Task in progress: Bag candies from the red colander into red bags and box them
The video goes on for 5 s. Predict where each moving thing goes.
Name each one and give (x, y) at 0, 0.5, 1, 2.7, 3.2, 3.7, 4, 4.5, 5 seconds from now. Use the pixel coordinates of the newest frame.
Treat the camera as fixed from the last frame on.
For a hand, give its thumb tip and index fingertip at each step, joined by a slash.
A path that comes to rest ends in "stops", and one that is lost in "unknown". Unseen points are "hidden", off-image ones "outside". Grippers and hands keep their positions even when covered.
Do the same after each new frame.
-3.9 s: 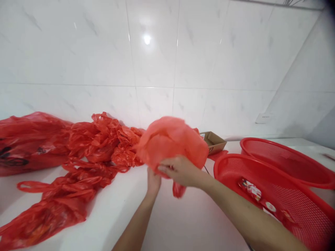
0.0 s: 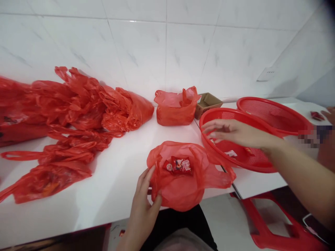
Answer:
red plastic bag: (181, 174) (181, 174) (177, 170) (176, 172) (175, 172) (175, 172) (174, 171) (169, 170) (171, 171)
small pale candy packet: (231, 153) (231, 153) (227, 142) (162, 183) (162, 183) (162, 183) (162, 183) hidden hidden
small red and gold candy: (250, 151) (234, 143) hidden (163, 172) (163, 172) (163, 172) (163, 172) hidden hidden
white packet with red characters: (212, 143) (212, 143) (212, 143) hidden (221, 137) (218, 146) (220, 129) (164, 172) (164, 172)
left hand: (157, 189)/(154, 167) (160, 185)/(151, 166) (150, 176)/(143, 163) (145, 187)/(139, 176) (141, 187)/(135, 174) (145, 188)/(138, 173) (143, 182)/(137, 170) (132, 182)/(128, 167) (140, 167)/(140, 163)
right hand: (212, 137)/(202, 131) (236, 146)/(230, 145) (225, 143)/(226, 144) unknown

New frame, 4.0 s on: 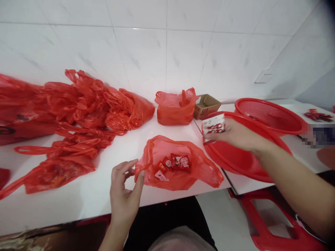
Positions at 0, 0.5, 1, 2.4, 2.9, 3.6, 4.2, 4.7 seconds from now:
red plastic bag: (172, 164) (167, 164) (169, 164) (187, 184) (180, 178) (160, 171) (156, 177) (153, 163)
white packet with red characters: (214, 125) (163, 166) (163, 166) hidden hidden hidden hidden hidden
left hand: (143, 172)/(138, 161) (133, 172)/(130, 159) (141, 160)/(141, 156) (164, 156)/(153, 112) (173, 133)/(169, 144) (156, 156)/(165, 156) (146, 158)/(161, 147) (118, 170)/(117, 182)
right hand: (205, 137)/(201, 133) (187, 171)/(178, 157) (208, 181)/(201, 169) (204, 117)/(221, 118) (173, 132)/(172, 122) (160, 133)/(154, 136) (163, 144)/(164, 149) (175, 138)/(179, 142)

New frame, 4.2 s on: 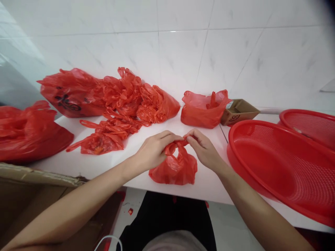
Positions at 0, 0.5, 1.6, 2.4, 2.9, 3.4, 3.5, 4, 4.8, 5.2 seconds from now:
red plastic bag: (174, 166) (171, 154) (175, 153) (175, 152) (96, 146) (10, 215) outside (11, 205) stops
small tied red bag of candy: (100, 144) (100, 144) (100, 144) (100, 144) (100, 144) (100, 144) (100, 144) (100, 144) (63, 139) outside
left hand: (169, 146)/(183, 140) (142, 151)/(140, 161) (173, 145)/(167, 143) (173, 144)/(167, 145) (79, 127)/(83, 139) unknown
right hand: (186, 137)/(186, 143) (197, 136)/(200, 142) (191, 149)/(188, 150) (193, 150)/(191, 150) (178, 147)/(182, 153) (69, 197)/(61, 188) (73, 196)/(64, 188) (71, 195)/(62, 187) (72, 194)/(63, 187) (75, 192)/(63, 186)

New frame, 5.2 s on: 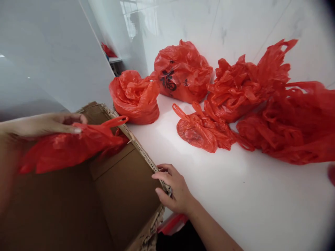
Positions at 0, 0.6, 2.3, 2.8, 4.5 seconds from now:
small tied red bag of candy: (71, 146) (115, 148) hidden hidden hidden
small tied red bag of candy: (197, 132) (197, 132) (122, 152) (121, 148) (125, 145)
left hand: (87, 128)/(82, 126) (114, 132)/(112, 132) (126, 147)/(124, 146) (126, 156)/(123, 153) unknown

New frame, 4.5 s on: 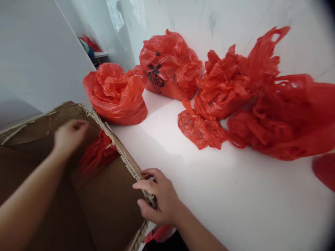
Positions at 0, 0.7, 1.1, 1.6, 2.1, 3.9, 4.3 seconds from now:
small tied red bag of candy: (197, 128) (198, 134) (159, 149) (83, 178) (98, 167) hidden hidden
small tied red bag of candy: (216, 132) (216, 132) (216, 132) (216, 132) (216, 132) (115, 172) (114, 161)

